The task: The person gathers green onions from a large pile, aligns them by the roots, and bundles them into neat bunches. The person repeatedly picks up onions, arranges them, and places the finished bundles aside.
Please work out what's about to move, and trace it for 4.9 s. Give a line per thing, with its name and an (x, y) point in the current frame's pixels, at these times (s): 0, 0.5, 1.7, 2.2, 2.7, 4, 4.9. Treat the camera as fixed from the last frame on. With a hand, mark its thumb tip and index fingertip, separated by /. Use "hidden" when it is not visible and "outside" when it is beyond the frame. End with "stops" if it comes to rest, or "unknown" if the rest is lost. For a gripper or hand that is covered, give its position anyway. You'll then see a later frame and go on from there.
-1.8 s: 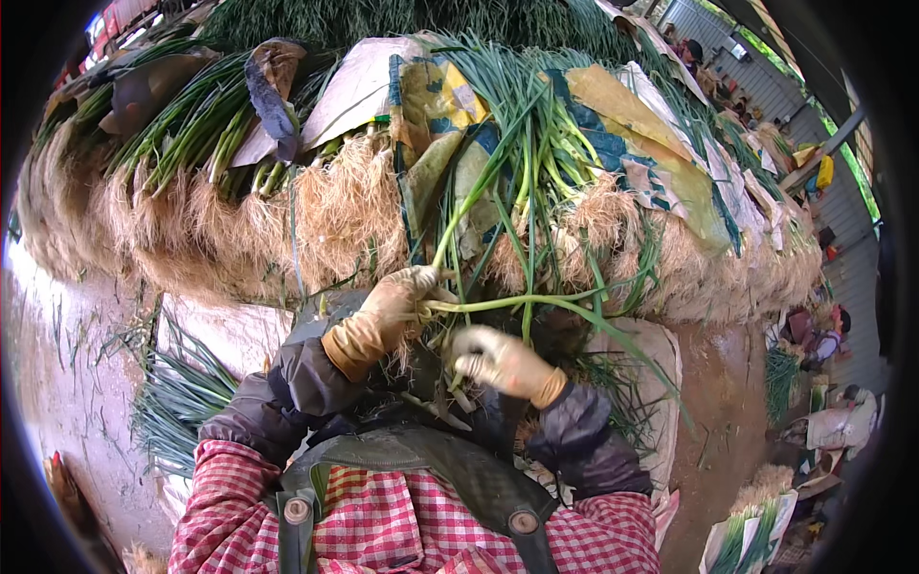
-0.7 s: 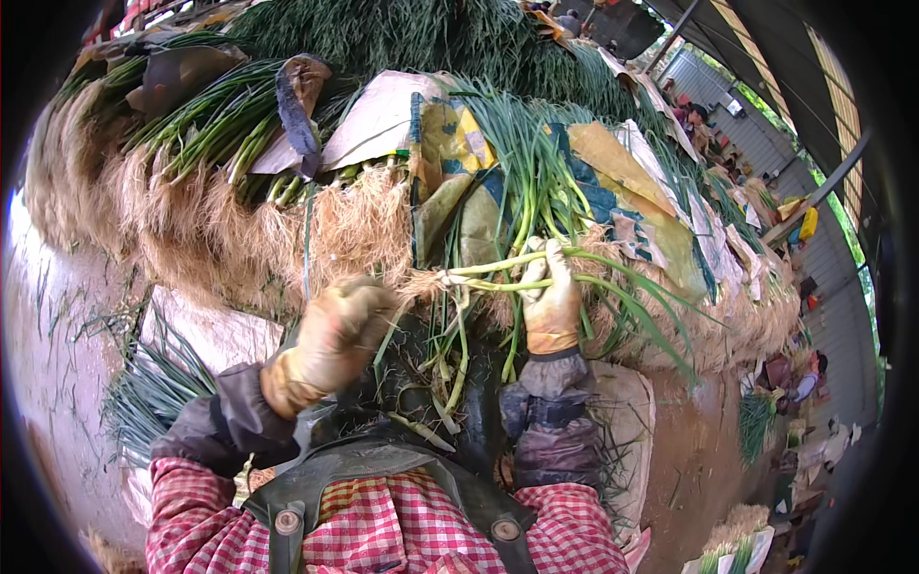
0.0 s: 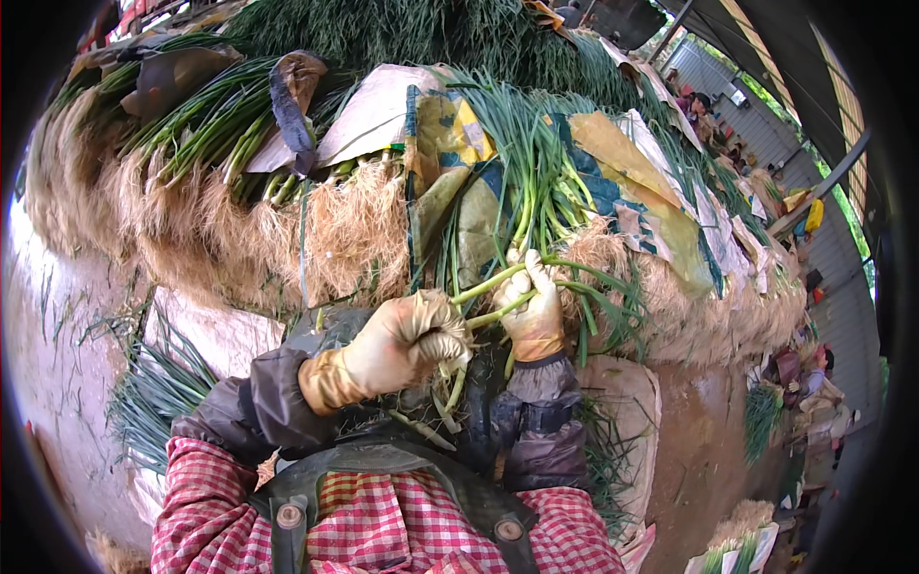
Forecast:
bunch of green onions: (517, 284) (525, 283) (405, 231) (436, 230) (449, 234) (403, 210) (418, 225)
left hand: (458, 353)/(457, 350) (463, 325)/(465, 305) (423, 315)/(438, 341) (448, 315)/(445, 316) (446, 318)/(442, 311) (411, 266)/(408, 280) (435, 308)/(432, 291)
right hand: (535, 251)/(513, 255) (531, 256)/(510, 256) (602, 157)/(588, 163) (450, 269)/(447, 271) (452, 286)/(446, 287) (563, 466)/(576, 449) (479, 249)/(468, 255)

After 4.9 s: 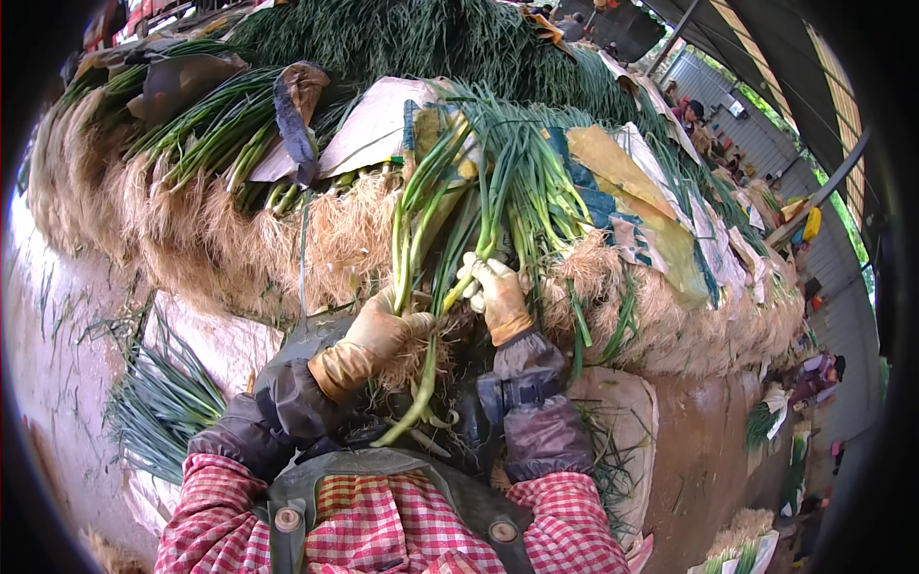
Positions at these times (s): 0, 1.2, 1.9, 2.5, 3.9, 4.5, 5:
bunch of green onions: (416, 237) (424, 246) (439, 253) (429, 224) (417, 228) (447, 248) (457, 239)
left hand: (432, 318)/(430, 301) (435, 320)/(428, 306) (435, 327)/(428, 307) (431, 311)/(419, 324) (426, 320)/(424, 296) (442, 343)/(443, 318) (456, 320)/(446, 301)
right hand: (476, 260)/(465, 267) (528, 329)/(523, 318) (511, 328)/(496, 334) (611, 257)/(619, 253) (439, 298)/(453, 300) (473, 272)/(475, 283) (519, 287)/(515, 280)

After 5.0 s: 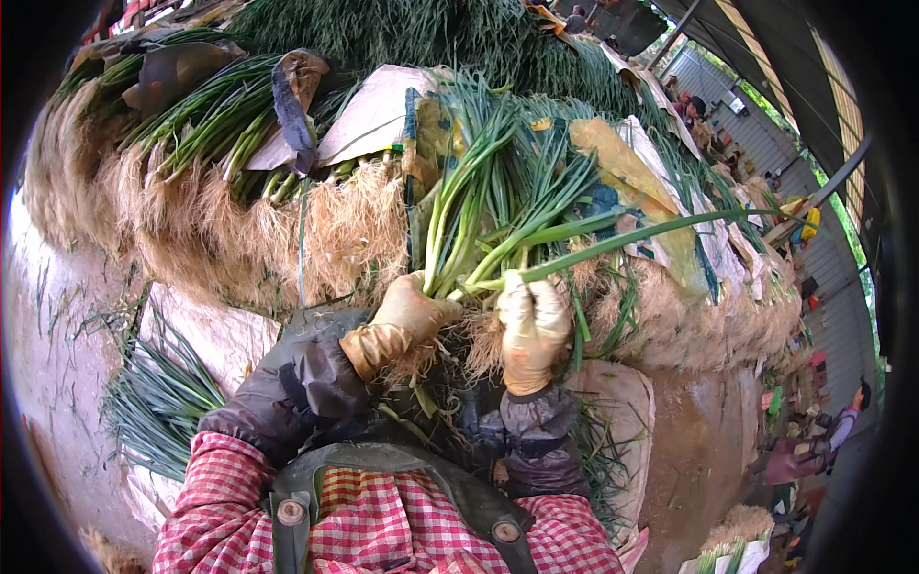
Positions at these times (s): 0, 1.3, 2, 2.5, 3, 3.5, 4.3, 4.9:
bunch of green onions: (459, 230) (424, 230) (437, 238) (423, 230) (436, 222) (447, 239) (438, 237) (448, 244)
left hand: (457, 312)/(447, 293) (427, 306)/(420, 289) (442, 310)/(434, 283) (412, 306)/(415, 295) (412, 302)/(420, 308) (430, 350)/(435, 348) (439, 335)/(443, 332) (435, 331)/(443, 334)
right hand: (524, 280)/(519, 272) (509, 276)/(483, 269) (456, 303)/(445, 301) (430, 322)/(430, 329) (424, 321)/(420, 308) (463, 297)/(459, 296) (458, 289)/(459, 291) (462, 293)/(444, 295)

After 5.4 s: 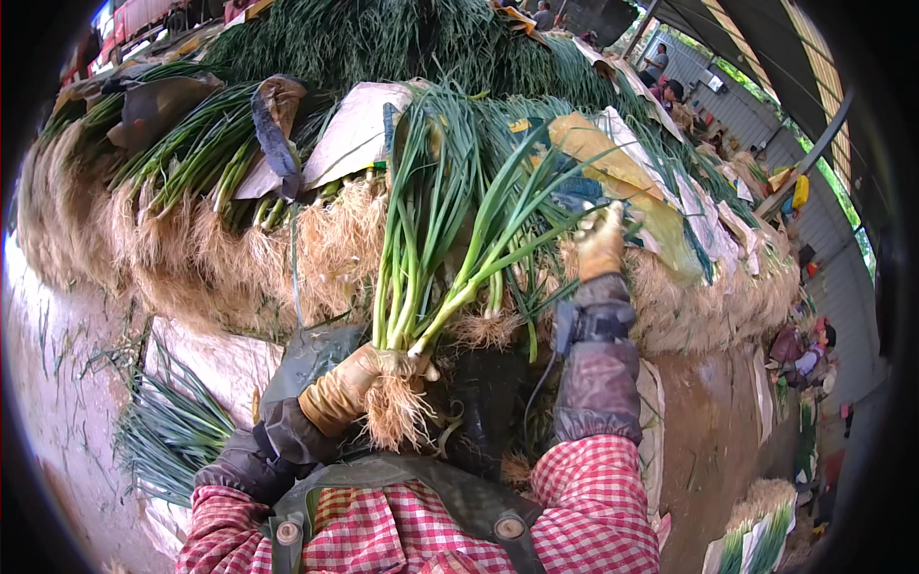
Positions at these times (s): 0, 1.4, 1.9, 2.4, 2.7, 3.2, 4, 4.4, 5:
bunch of green onions: (424, 265) (431, 259) (430, 242) (430, 245) (440, 240) (432, 245) (426, 245) (428, 250) (418, 251)
left hand: (406, 362)/(422, 357) (421, 340)/(425, 338) (421, 321)/(424, 319) (420, 343)/(418, 331) (418, 329)/(423, 329) (425, 321)/(438, 325) (427, 327)/(429, 327) (421, 308)/(435, 322) (404, 338)/(417, 332)
right hand: (616, 207)/(591, 212) (481, 294)/(459, 308) (420, 367)/(425, 355) (419, 322)/(428, 333) (410, 326)/(420, 327) (458, 324)/(447, 317) (421, 365)/(419, 359) (434, 340)/(426, 321) (499, 285)/(504, 290)

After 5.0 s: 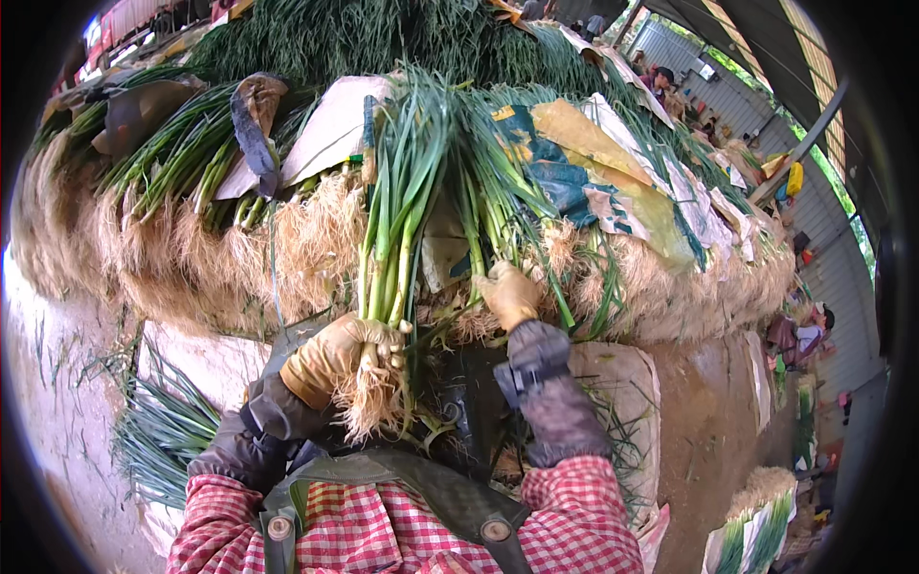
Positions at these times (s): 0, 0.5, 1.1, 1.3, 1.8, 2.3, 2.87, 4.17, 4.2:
bunch of green onions: (393, 244) (382, 249) (385, 253) (377, 257) (356, 246) (363, 239) (381, 257) stops
left hand: (382, 334)/(396, 327) (394, 340)/(398, 343) (400, 340)/(408, 339) (386, 343)/(396, 342) (369, 335)/(387, 326) (383, 331)/(397, 326) (398, 347)/(398, 357) (399, 341)/(411, 338) (399, 340)/(412, 336)
right hand: (481, 277)/(488, 281) (408, 316)/(402, 313) (427, 294)/(417, 294) (458, 273)/(458, 276) (557, 367)/(556, 371) (433, 284)/(430, 288) (426, 299)/(423, 301) (435, 390)/(431, 393) (436, 389)/(431, 393)

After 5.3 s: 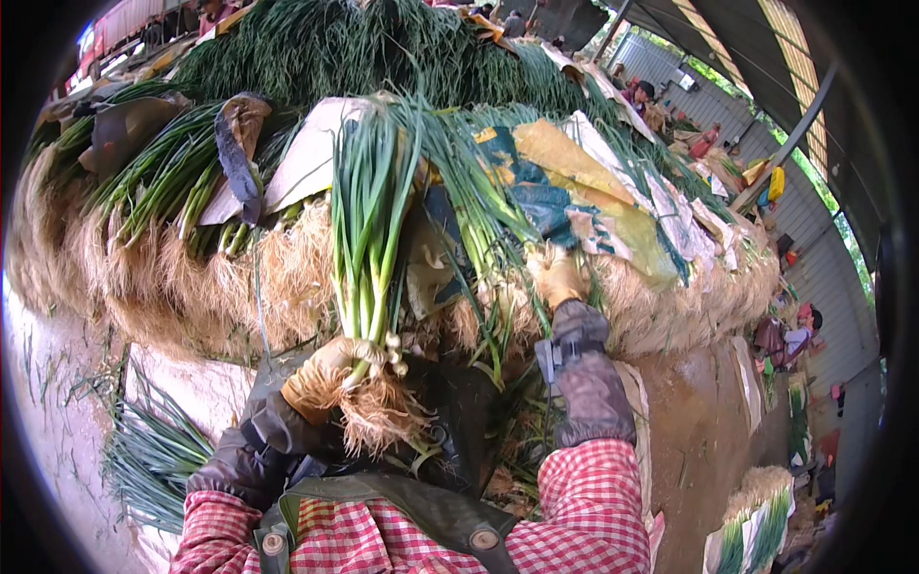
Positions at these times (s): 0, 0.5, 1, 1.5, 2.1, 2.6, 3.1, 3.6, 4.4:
bunch of green onions: (368, 265) (369, 275) (356, 289) (365, 289) (362, 285) (344, 268) (333, 277) (328, 274) (342, 301)
single green onion with roots: hidden (453, 283) (461, 282) (476, 272) (476, 281) stops
left hand: (371, 354)/(393, 343) (388, 367)/(396, 362) (367, 386)/(377, 380) (366, 389)/(377, 382) (366, 387)/(375, 387) (359, 354)/(360, 357) (359, 346)/(363, 348) (351, 349)/(362, 348) (370, 379)/(384, 371)
right hand: (535, 255)/(547, 244) (411, 356)/(415, 353) (432, 330)/(430, 330) (451, 309)/(465, 301) (403, 327)/(397, 336) (380, 327)/(370, 326) (378, 330)/(364, 340) (589, 426)/(591, 436) (457, 325)/(457, 329)

